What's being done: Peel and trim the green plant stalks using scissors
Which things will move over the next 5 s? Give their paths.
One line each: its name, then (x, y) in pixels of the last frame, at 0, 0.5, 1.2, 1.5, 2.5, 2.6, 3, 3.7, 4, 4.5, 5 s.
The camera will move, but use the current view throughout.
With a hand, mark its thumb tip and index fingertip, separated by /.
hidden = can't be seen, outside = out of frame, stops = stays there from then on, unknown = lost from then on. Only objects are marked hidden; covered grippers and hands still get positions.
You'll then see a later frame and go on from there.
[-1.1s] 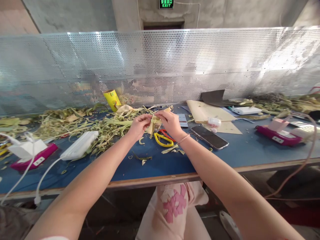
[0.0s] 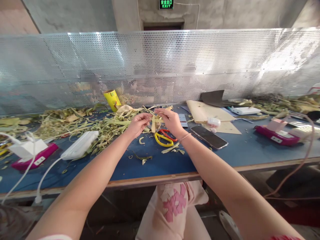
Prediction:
pale split plant stalk: (155, 119) (155, 120) (159, 121) (160, 121) (161, 121) (162, 120) (162, 120) (160, 121) (160, 120) (163, 118) (156, 124)
left hand: (150, 119)/(151, 116) (153, 118)/(151, 119) (160, 124)/(155, 125) (159, 125)/(150, 118) (164, 130)/(154, 131) (163, 132)/(154, 132) (163, 124)/(159, 128) (162, 126)/(156, 126) (160, 126)/(156, 124) (161, 129)/(160, 122) (154, 118)/(154, 122)
right hand: (159, 113)/(154, 110) (159, 115)/(153, 113) (158, 116)/(156, 117) (160, 114)/(157, 115) (162, 112)/(158, 113) (163, 111)/(159, 112) (162, 111)/(159, 112) (161, 114)/(157, 113) (162, 113)/(157, 114) (167, 108)/(162, 108) (159, 114)/(156, 115)

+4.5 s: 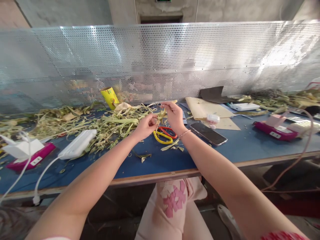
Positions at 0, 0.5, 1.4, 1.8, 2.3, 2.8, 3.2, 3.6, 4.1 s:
pale split plant stalk: (162, 115) (155, 121) (146, 120) (146, 120) (146, 120) (157, 118) (155, 116) (151, 116) (151, 116)
left hand: (159, 127)/(159, 119) (153, 116)/(153, 119) (141, 113)/(138, 113) (138, 112)/(133, 113) (141, 111)/(135, 112) (156, 120)/(155, 120) (157, 120)/(154, 119) (153, 122)/(150, 119) (154, 117)/(150, 118)
right hand: (166, 105)/(160, 105) (157, 111)/(155, 112) (150, 116)/(151, 118) (147, 118)/(150, 121) (144, 124)/(149, 123) (156, 120)/(156, 115) (156, 122)/(155, 115) (157, 121)/(153, 118) (155, 119)/(155, 123)

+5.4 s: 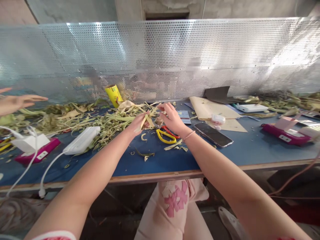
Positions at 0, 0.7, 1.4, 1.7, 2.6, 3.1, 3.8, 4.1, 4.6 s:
pale split plant stalk: (149, 119) (154, 113) (153, 113) (152, 114) (152, 113) (154, 111) stops
left hand: (151, 109)/(148, 117) (143, 112)/(145, 113) (156, 112)/(152, 117) (152, 111)/(146, 114) (153, 114)/(151, 118) stops
right hand: (160, 112)/(155, 110) (160, 115)/(160, 117) (157, 116)/(157, 120) (155, 117)/(157, 122) (154, 118)/(155, 122) (154, 113)/(157, 118) (154, 115)/(157, 119) stops

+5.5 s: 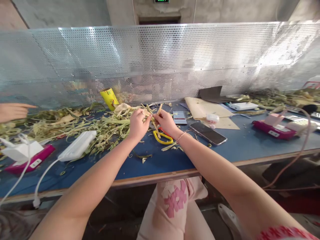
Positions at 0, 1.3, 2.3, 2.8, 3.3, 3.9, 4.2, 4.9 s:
pale split plant stalk: (154, 117) (151, 114) (149, 115) (149, 120) (147, 120) (151, 119) (153, 120) (150, 123)
left hand: (150, 115)/(150, 117) (145, 109)/(147, 113) (152, 116)/(147, 116) (148, 115)/(148, 120) (146, 116)/(147, 119) (156, 123)/(157, 121) (155, 122)/(154, 122) (155, 124)/(148, 128)
right hand: (153, 115)/(156, 118) (155, 110)/(157, 114) (152, 117)/(154, 118) (152, 120)/(150, 122) (149, 122)/(150, 125) (152, 119)/(155, 122) (152, 123)/(156, 124) (152, 128)/(153, 127)

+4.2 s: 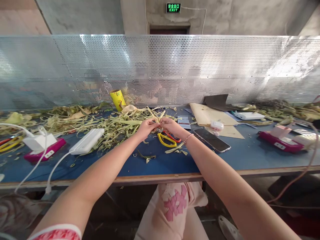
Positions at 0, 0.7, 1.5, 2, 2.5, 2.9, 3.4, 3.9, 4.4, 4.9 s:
pale split plant stalk: (159, 122) (156, 125) (171, 129) (171, 130) (167, 129) (161, 125) (160, 124) (169, 130) (172, 129) (172, 129)
thin curled plant strip: hidden hidden (138, 120) (137, 109) (135, 114) (142, 118) hidden hidden hidden hidden
broad pale green leaf strip: hidden hidden hidden hidden hidden hidden hidden hidden (139, 113) (91, 108)
left hand: (161, 124)/(160, 124) (160, 126)/(154, 130) (138, 128)/(142, 129) (139, 115)/(142, 117) (137, 114)/(139, 115) (142, 116)/(143, 119) (152, 126)/(156, 123) (165, 135)/(166, 135) (145, 120)/(147, 122) (99, 111)/(96, 111)
right hand: (158, 125)/(161, 127) (158, 130)/(158, 129) (168, 112)/(170, 120) (168, 113)/(169, 121) (167, 114)/(168, 121) (167, 118)/(167, 118) (165, 118)/(167, 117) (167, 120)/(169, 118) stops

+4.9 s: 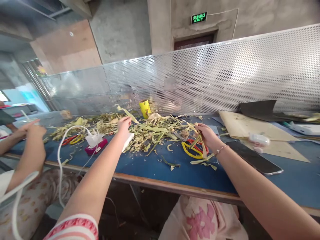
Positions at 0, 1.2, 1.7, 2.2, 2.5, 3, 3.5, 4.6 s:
pale split plant stalk: (198, 137) (199, 139) (199, 139) (198, 139) (199, 139) (198, 138) (193, 143) (193, 147)
broad pale green leaf strip: (128, 114) (118, 116) (125, 114) (139, 113) (146, 113) (147, 117) (165, 115) (177, 119)
left hand: (133, 117)/(131, 117) (122, 120)/(120, 119) (128, 119)/(127, 118) (140, 116)/(139, 115) (148, 116)/(147, 116) (149, 120)/(147, 121) (171, 120)/(168, 121) (181, 124)/(179, 126)
right hand: (194, 128)/(197, 126) (195, 128)/(195, 127) (193, 128)/(194, 128) (193, 128)/(194, 128) (192, 128)/(193, 128) (193, 129)/(193, 128) (180, 130)/(179, 128) (180, 129)/(183, 133)

